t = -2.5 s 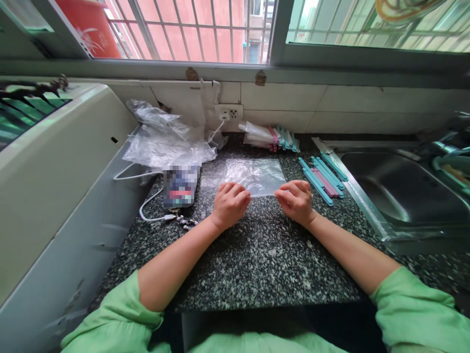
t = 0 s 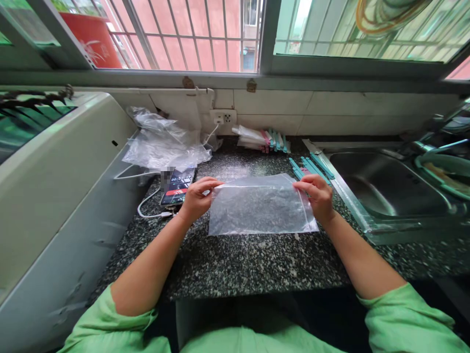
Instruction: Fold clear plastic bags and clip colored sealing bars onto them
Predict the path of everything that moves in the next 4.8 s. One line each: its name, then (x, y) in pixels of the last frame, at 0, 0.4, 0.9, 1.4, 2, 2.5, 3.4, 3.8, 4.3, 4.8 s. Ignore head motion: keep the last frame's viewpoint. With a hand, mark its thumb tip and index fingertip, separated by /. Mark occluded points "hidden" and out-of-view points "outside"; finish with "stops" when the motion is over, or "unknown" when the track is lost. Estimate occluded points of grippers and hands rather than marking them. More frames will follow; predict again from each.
clear plastic bag: (261, 206) (266, 206) (253, 204) (249, 188) (250, 200) (249, 188) (243, 247) (243, 243) (245, 224) (246, 214)
left hand: (221, 190)/(226, 188) (223, 192)/(224, 183) (207, 189)/(214, 191) (218, 189)/(216, 182) (248, 205)/(249, 205) (231, 200)/(221, 204) (241, 198)/(237, 204) (240, 195)/(235, 203) (238, 197)/(237, 198) (234, 195)/(234, 196)
right hand: (297, 187)/(291, 185) (305, 190)/(300, 187) (301, 191)/(294, 195) (288, 195)/(285, 194) (273, 206)/(271, 205) (289, 187)/(286, 188) (276, 203)/(268, 204) (261, 205)/(264, 210) (259, 215)/(262, 219) (261, 225)/(263, 228)

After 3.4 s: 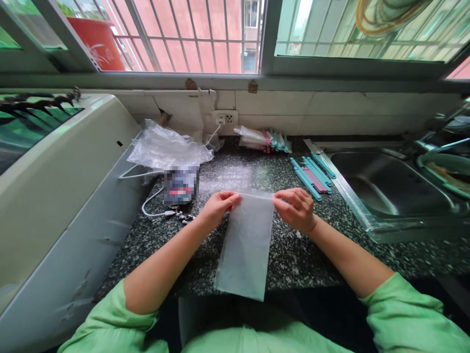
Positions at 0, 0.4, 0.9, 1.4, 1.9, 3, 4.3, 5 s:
clear plastic bag: (246, 245) (245, 240) (248, 222) (249, 213) (247, 241) (243, 232) (234, 232) (235, 241)
teal sealing bar: (323, 165) (323, 165) (323, 165) (323, 165) (323, 165) (325, 163) (250, 184) (240, 196)
right hand: (278, 201)/(270, 202) (264, 204)/(266, 209) (261, 214)/(264, 218) (263, 224)/(265, 227) (268, 203)/(275, 210) (329, 172)/(332, 171) (272, 194)/(274, 193) (265, 204)/(265, 201)

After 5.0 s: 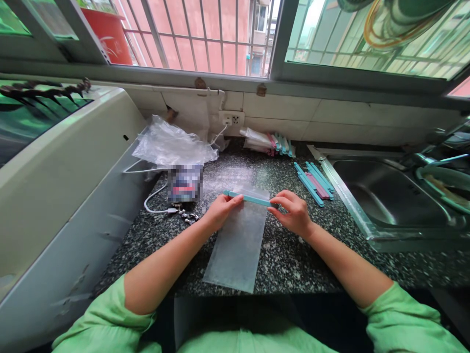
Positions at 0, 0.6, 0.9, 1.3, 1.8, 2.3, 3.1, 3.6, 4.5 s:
teal sealing bar: (248, 198) (256, 198) (257, 196) (256, 198) stops
left hand: (246, 197)/(239, 206) (249, 207)/(244, 207) (237, 192)/(241, 201) (236, 188)/(246, 201) (239, 192)/(244, 203) stops

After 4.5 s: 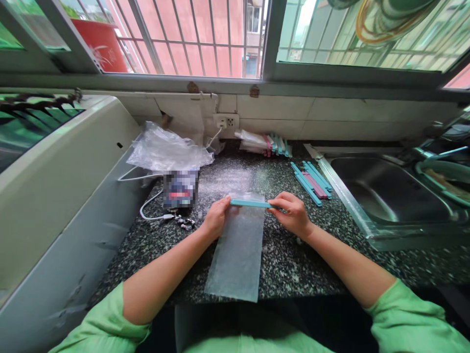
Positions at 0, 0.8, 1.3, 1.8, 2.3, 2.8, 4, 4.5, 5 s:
clear plastic bag: (238, 249) (236, 247) (236, 244) (235, 241) (233, 239) (233, 240) (234, 235) (247, 226) (243, 241)
teal sealing bar: (251, 204) (253, 200) (257, 199) (269, 196) (278, 194) (279, 193) (278, 197) (296, 185) (274, 199)
left hand: (233, 196)/(238, 203) (233, 195)/(237, 204) (231, 193)/(234, 202) (227, 189)/(231, 199) (223, 187)/(229, 198) (221, 185)/(227, 195) (226, 189)/(230, 200) (238, 199)/(236, 193) (244, 203)/(244, 207)
right hand: (268, 206)/(267, 206) (269, 205)/(268, 202) (276, 200)/(275, 197) (279, 198)/(279, 194) (282, 196)/(281, 192) (284, 195)/(283, 190) (274, 200)/(276, 195) (288, 186)/(291, 184) (271, 200)/(273, 199)

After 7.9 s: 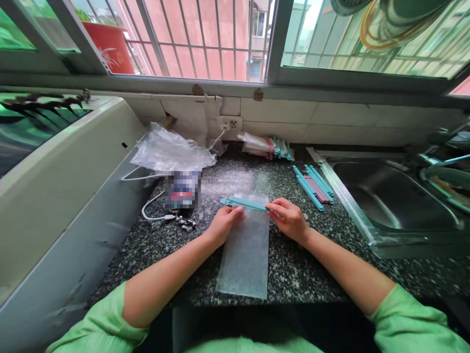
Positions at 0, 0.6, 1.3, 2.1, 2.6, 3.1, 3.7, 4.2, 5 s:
clear plastic bag: (245, 246) (244, 247) (244, 249) (240, 250) (254, 221) (246, 236) (243, 227) (245, 222) (265, 140)
teal sealing bar: (246, 204) (245, 205) (249, 209) (249, 210) (262, 190) (252, 200) (244, 190) (251, 184) (284, 147)
left hand: (246, 207)/(240, 218) (239, 202)/(237, 211) (241, 204)/(237, 211) (240, 201)/(231, 214) (251, 217)/(245, 226) (248, 209)/(248, 208) (240, 200)/(243, 200) (250, 199)/(249, 201) (249, 150)/(234, 141)
right hand: (269, 212)/(263, 206) (268, 213)/(262, 209) (264, 217)/(265, 216) (263, 219)/(268, 220) (277, 200)/(278, 200) (267, 208)/(267, 206) (267, 202)/(267, 191) (268, 193)/(267, 192) (282, 151)/(286, 150)

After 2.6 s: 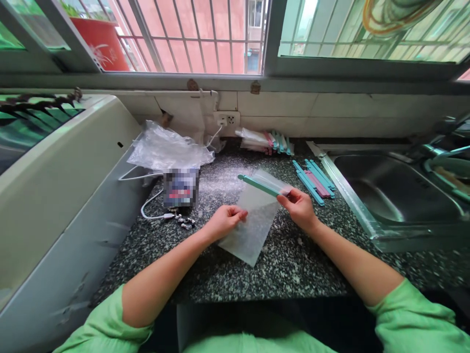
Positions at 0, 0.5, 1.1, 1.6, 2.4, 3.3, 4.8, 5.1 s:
clear plastic bag: (253, 218) (245, 233) (242, 224) (245, 219) (263, 135) stops
teal sealing bar: (261, 186) (251, 197) (243, 187) (250, 181) (284, 142) stops
crumpled clear plastic bag: (169, 151) (169, 151) (169, 151) (169, 151) (169, 151) (170, 149) (258, 235) (259, 225)
left hand: (251, 214)/(245, 223) (247, 206)/(248, 205) (239, 197)/(242, 197) (249, 196)/(248, 198) (248, 146)/(233, 137) (180, 143)/(179, 142) (227, 201)/(220, 213) (233, 209)/(226, 215)
right hand: (277, 196)/(278, 196) (267, 204)/(267, 203) (266, 198)/(266, 187) (268, 189)/(267, 188) (282, 146)/(286, 145) (224, 157)/(223, 159) (273, 207)/(281, 214) (281, 193)/(283, 197)

